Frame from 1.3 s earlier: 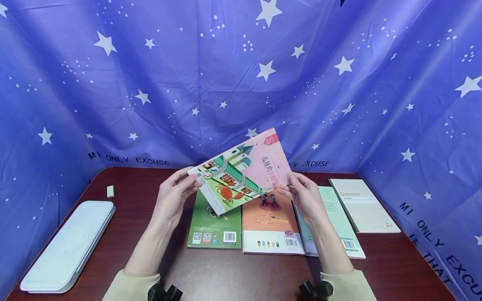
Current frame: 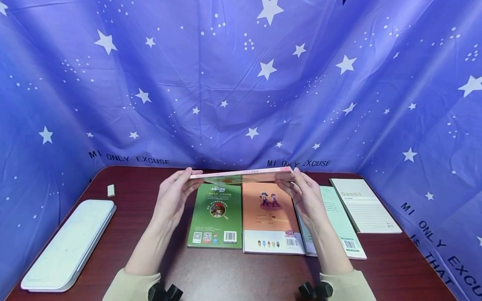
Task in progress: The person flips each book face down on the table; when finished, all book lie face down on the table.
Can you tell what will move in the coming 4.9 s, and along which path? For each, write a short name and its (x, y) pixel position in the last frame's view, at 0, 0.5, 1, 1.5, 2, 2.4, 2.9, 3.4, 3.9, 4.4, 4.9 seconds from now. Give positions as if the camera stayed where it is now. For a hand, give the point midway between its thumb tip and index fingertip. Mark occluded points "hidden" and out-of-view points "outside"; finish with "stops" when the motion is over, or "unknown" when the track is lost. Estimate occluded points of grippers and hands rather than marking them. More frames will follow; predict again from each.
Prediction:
pink book with a crab illustration: (242, 176) (241, 179) (243, 178) (243, 179) (244, 178) (244, 178) (240, 182) (236, 183) (233, 187) (221, 188) (207, 192)
left hand: (195, 171) (197, 171) (195, 172) (193, 172) (197, 174) (203, 176) (206, 178) (202, 178) (195, 177) (182, 180) (169, 192)
right hand: (294, 171) (291, 169) (295, 168) (297, 169) (296, 170) (294, 170) (280, 177) (276, 180) (273, 181) (260, 175) (245, 170)

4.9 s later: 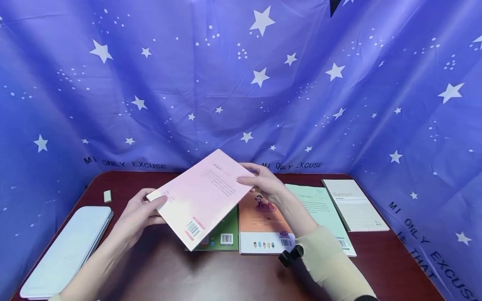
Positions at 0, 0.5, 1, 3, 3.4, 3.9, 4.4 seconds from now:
pink book with a crab illustration: (203, 196) (188, 201) (178, 206) (158, 213) stops
left hand: (166, 196) (156, 207) (150, 216) (131, 229) (135, 227) (143, 217) unknown
right hand: (240, 174) (221, 176) (206, 180) (184, 189) (185, 189) (195, 184) unknown

